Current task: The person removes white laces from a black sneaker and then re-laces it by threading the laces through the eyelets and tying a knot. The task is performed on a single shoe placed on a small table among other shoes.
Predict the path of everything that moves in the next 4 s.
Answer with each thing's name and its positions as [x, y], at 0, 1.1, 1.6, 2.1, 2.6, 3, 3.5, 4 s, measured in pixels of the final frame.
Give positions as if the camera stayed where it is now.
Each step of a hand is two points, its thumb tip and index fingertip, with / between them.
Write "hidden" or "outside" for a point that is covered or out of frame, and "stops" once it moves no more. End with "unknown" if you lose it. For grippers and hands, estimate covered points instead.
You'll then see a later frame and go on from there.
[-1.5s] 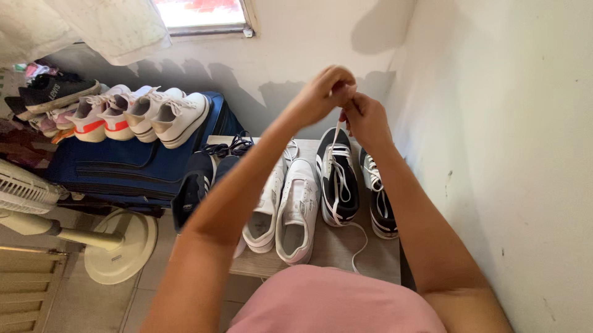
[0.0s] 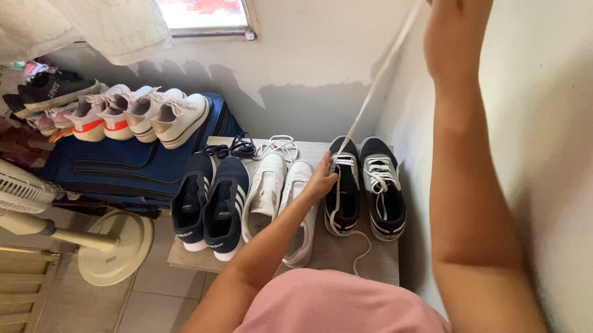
left hand: [336, 175]/[327, 151] [340, 133]/[341, 131] [316, 137]/[317, 130] [346, 180]/[347, 171] [350, 176]/[350, 169] [350, 175]/[351, 169] [349, 173]/[349, 170] [345, 175]/[345, 173]

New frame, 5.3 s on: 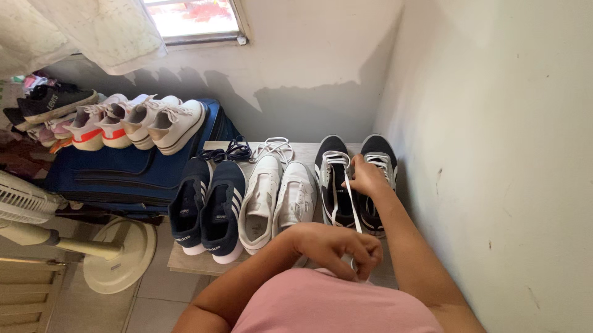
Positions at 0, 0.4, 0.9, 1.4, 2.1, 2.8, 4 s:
white shoelace: [349, 192] [346, 192] [340, 197] [335, 204] [330, 204] [342, 188] [336, 190]
left hand: [354, 283]/[359, 283] [342, 195]/[332, 188] [336, 185]/[310, 158] [331, 183]/[322, 159] [330, 181]/[320, 159] [332, 185]/[324, 163] [335, 180]/[338, 174]
right hand: [344, 186]/[355, 164] [349, 184]/[350, 164] [344, 188]/[340, 186] [346, 212]/[343, 209] [333, 208]/[337, 215] [343, 184]/[342, 172] [341, 211]/[337, 191]

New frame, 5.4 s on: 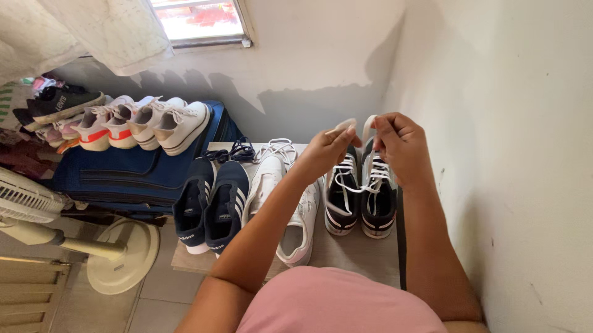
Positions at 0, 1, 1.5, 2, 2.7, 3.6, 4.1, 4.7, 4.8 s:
white shoelace: [347, 171] [345, 175] [345, 177] [347, 180] [365, 139] [372, 199] [367, 204] [365, 213] [365, 212]
left hand: [353, 130]/[360, 148] [339, 135]/[344, 135] [343, 136]/[356, 144] [354, 140]/[363, 151] [342, 145]/[347, 153] [362, 218]/[376, 220] [359, 235]/[370, 237] [347, 210]/[354, 197] [340, 191]/[343, 185]
right hand: [381, 117]/[373, 127] [362, 136]/[358, 135] [359, 137]/[357, 137] [358, 137]/[346, 139] [441, 104]/[424, 110] [420, 105]/[399, 111] [400, 110]/[381, 120] [401, 114]/[383, 125] [413, 115]/[392, 128]

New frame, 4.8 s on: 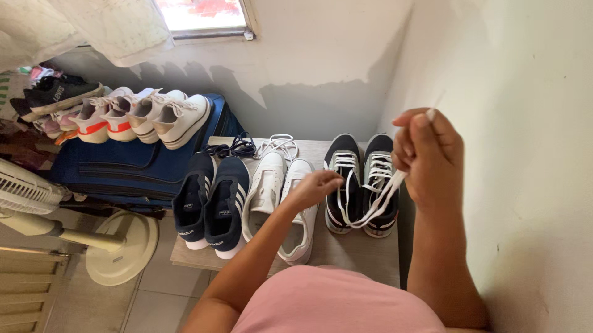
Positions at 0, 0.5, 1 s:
white shoelace: [369, 213] [372, 199] [361, 195]
left hand: [342, 188]/[346, 182] [346, 207]/[349, 197] [336, 212]/[344, 200]
right hand: [421, 113]/[398, 127] [512, 130]/[468, 149] [441, 155]/[411, 150]

